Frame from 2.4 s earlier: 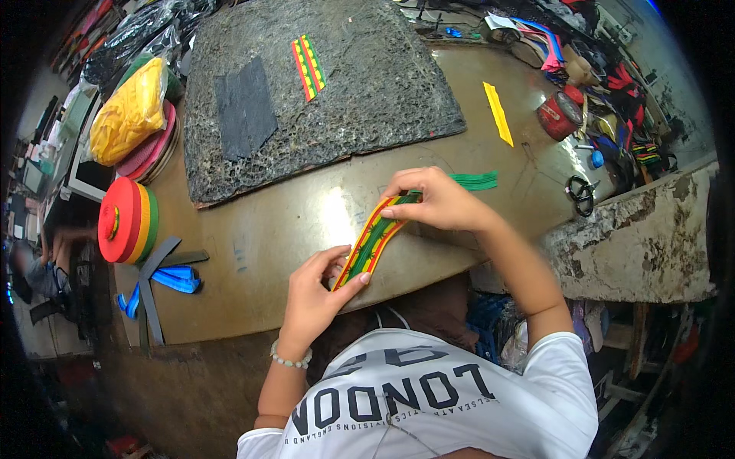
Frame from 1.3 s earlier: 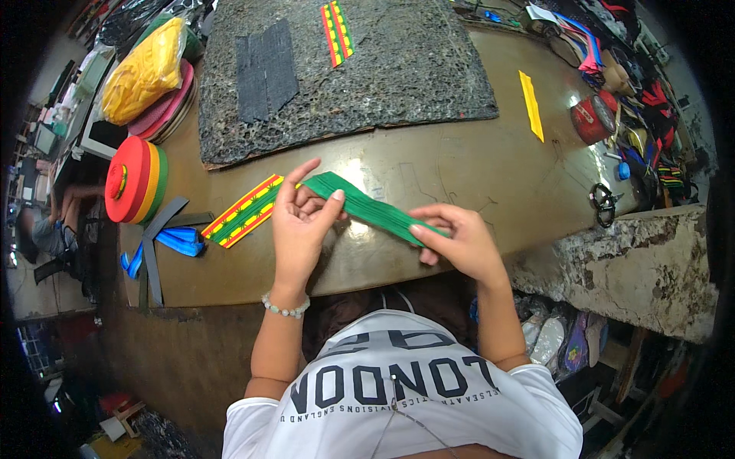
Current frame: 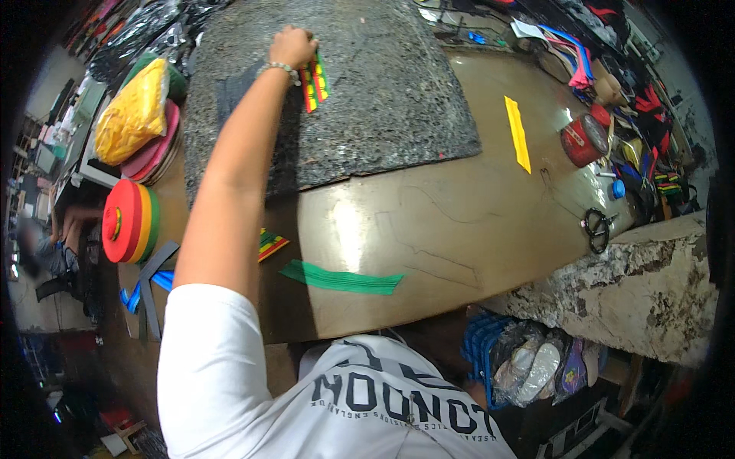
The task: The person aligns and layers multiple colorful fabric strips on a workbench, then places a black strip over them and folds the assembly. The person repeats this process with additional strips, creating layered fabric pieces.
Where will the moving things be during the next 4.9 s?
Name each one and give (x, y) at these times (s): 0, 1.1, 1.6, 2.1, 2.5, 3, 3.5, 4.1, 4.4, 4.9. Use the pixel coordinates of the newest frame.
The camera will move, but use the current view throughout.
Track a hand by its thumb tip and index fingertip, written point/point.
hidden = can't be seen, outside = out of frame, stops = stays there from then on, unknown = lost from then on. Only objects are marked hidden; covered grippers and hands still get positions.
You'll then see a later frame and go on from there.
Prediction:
plain green zipper strip: (342, 280) (342, 280) (342, 280) (342, 280) (342, 280) (342, 280) (349, 281) (353, 269) (352, 286) (356, 289)
red-yellow-green leaf-print ribbon: (309, 85) (305, 82) (321, 47) (392, 332) (266, 236) (318, 295) (461, 256) (469, 283) (427, 267) (385, 293)
red-yellow-green leaf-print ribbon: (320, 76) (316, 76) (331, 40) (402, 309) (544, 307) (531, 279) (515, 251) stops
left hand: (315, 44)/(310, 37) (314, 35)/(297, 31) (265, 9)/(271, 6) (355, 227)/(351, 215) (230, 185)/(238, 186) (273, 199)/(279, 196) (322, 268)/(313, 263) (350, 285)/(333, 288) (346, 287)/(339, 279) (326, 260)/(317, 248)
right hand: (463, 380)/(466, 387) (496, 378)/(491, 379) (537, 317)/(538, 309) (410, 272)/(411, 255) (558, 251)/(566, 229) (441, 197)/(432, 159) (455, 253)/(441, 214) (463, 263)/(451, 240) (431, 271)/(426, 245) (371, 268)/(362, 243)

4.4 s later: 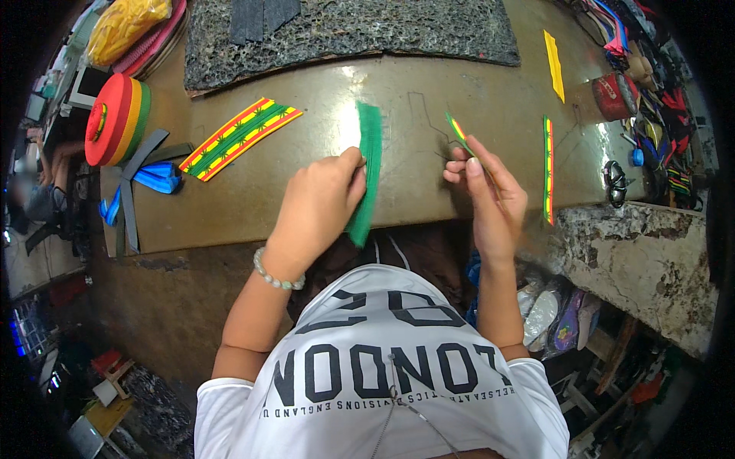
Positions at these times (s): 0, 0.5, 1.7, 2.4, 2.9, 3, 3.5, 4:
red-yellow-green leaf-print ribbon: (471, 151) (426, 170) (391, 176) (393, 174) (386, 175) (387, 177) (397, 173) (392, 177)
left hand: (363, 176)/(355, 166) (343, 141)/(334, 127) (345, 141)/(344, 118) (347, 142)/(346, 119) (347, 141)/(347, 113) (353, 146)/(355, 114) (380, 185)/(361, 126) (386, 202)/(357, 126)
right hand: (469, 162)/(463, 136) (399, 151)/(393, 120) (385, 158)/(366, 129) (389, 162)/(366, 133) (387, 163)/(369, 135) (384, 160)/(368, 135) (411, 185)/(382, 157) (406, 191)/(387, 159)

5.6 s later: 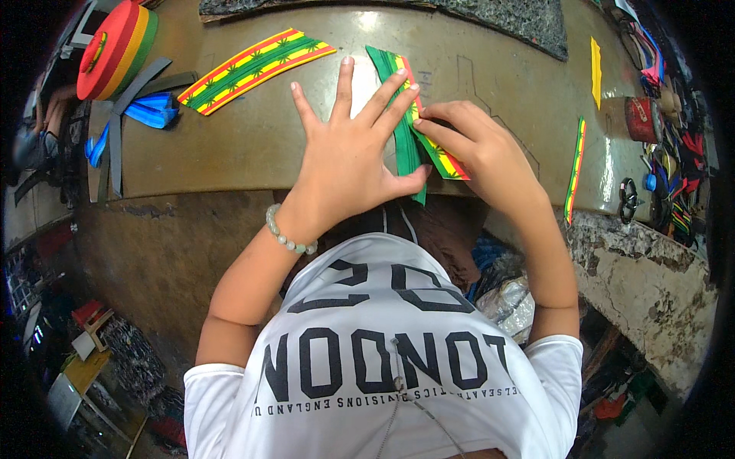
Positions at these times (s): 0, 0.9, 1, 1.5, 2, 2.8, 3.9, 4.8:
red-yellow-green leaf-print ribbon: (421, 123) (418, 118) (418, 118) (416, 118) (415, 114) (410, 100) (417, 115) (416, 115)
left hand: (418, 168)/(412, 92) (413, 170)/(411, 84) (409, 170)/(415, 83) (409, 168)/(415, 85) (404, 164)/(410, 83) (407, 168)/(400, 72) (414, 171)/(417, 91) (412, 173)/(416, 91)
right hand: (443, 150)/(425, 121) (437, 157)/(429, 126) (436, 157)/(429, 127) (432, 158)/(425, 127) (442, 151)/(420, 117) (425, 147)/(414, 114) (440, 158)/(423, 131) (440, 169)/(424, 135)

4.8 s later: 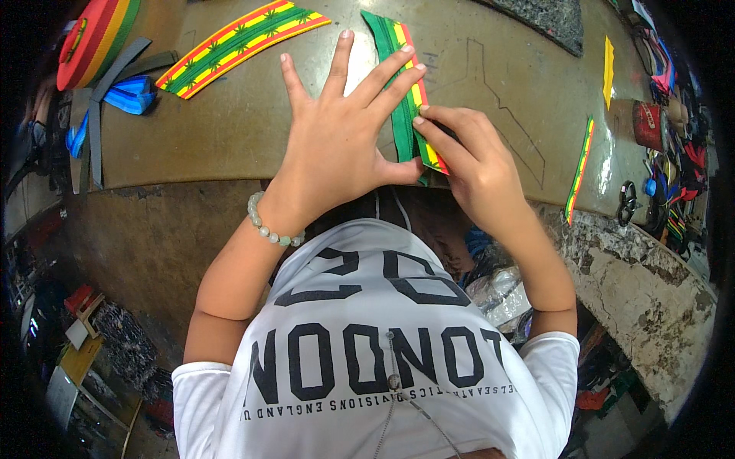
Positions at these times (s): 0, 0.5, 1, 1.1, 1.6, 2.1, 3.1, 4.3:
plain green zipper strip: (401, 108) (400, 106) (391, 92) stops
red-yellow-green leaf-print ribbon: (418, 100) (417, 98) (412, 90) (411, 90) (408, 93) (408, 96) (408, 96) (403, 89)
left hand: (409, 161)/(419, 73) (401, 159)/(421, 69) (400, 153)/(418, 70) (401, 155)/(418, 68) (390, 161)/(414, 69) unknown
right hand: (440, 159)/(425, 122) (432, 154)/(417, 117) (433, 161)/(424, 127) (429, 162)/(422, 128) (424, 168)/(419, 132) (423, 170)/(416, 136) (425, 173)/(414, 138) (418, 46)/(393, 25)

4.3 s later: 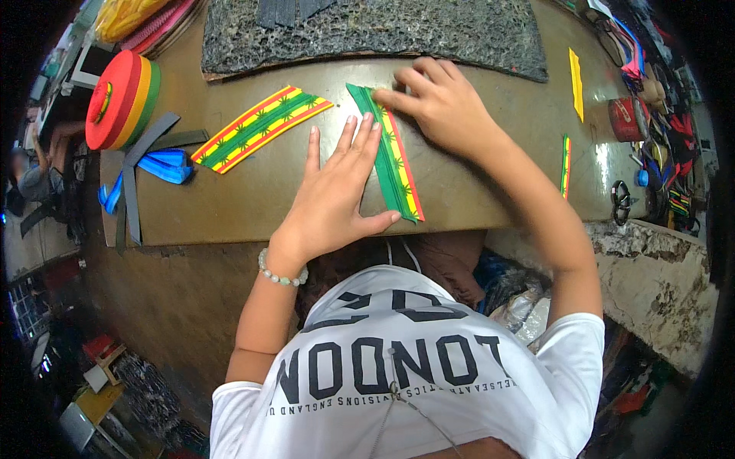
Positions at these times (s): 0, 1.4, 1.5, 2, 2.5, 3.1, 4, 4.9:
plain green zipper strip: (385, 158) (378, 146) (378, 146) (378, 146) (377, 145) (385, 158) stops
red-yellow-green leaf-print ribbon: (397, 155) (360, 141) (360, 141) (360, 141) (361, 140) (369, 157) stops
red-yellow-green leaf-print ribbon: (566, 168) (513, 258) (487, 287) (485, 264) (495, 227) (502, 179) (424, 177) (461, 162)
left hand: (391, 215)/(375, 127) (458, 272)/(484, 203) (456, 292)/(475, 253) (428, 293)/(430, 281) (374, 171)/(370, 147) (367, 155)/(358, 133) (367, 126)/(375, 107) (354, 106)/(349, 99)
right hand: (405, 111)/(382, 96) (542, 258)/(535, 243) (547, 256)/(539, 239) (456, 300)/(415, 241) (457, 204)/(450, 176) (475, 138)/(471, 97) (401, 159)/(377, 125) (425, 122)/(414, 95)

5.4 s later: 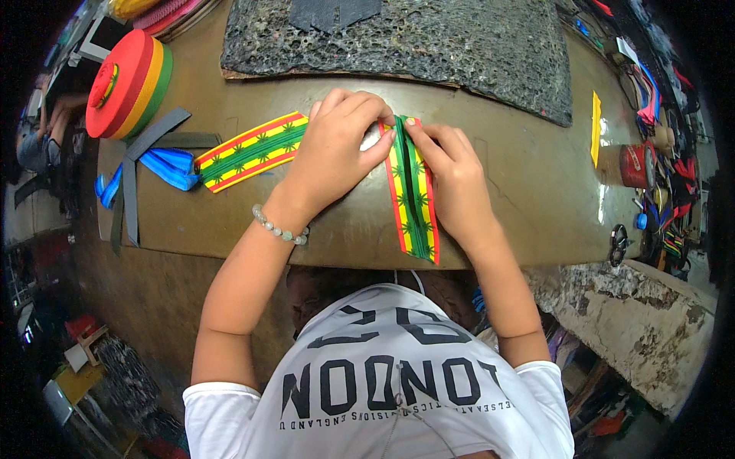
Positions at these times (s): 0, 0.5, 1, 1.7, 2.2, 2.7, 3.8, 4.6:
red-yellow-green leaf-print ribbon: (424, 189) (425, 191) (426, 191) (428, 190) (447, 181) (428, 187) (435, 191) (428, 191)
left hand: (388, 136)/(384, 123) (390, 137)/(394, 120) (390, 143)/(400, 124) (392, 144)/(401, 125) (411, 178)/(411, 128) (402, 178)/(410, 124) (407, 206)/(416, 133) (406, 214)/(418, 134)
right hand: (422, 160)/(410, 123) (421, 162)/(411, 125) (425, 162)/(415, 130) (427, 167)/(418, 137) (440, 166)/(423, 141) (434, 183)/(419, 152) (436, 182)/(418, 155) (436, 190)/(421, 168)

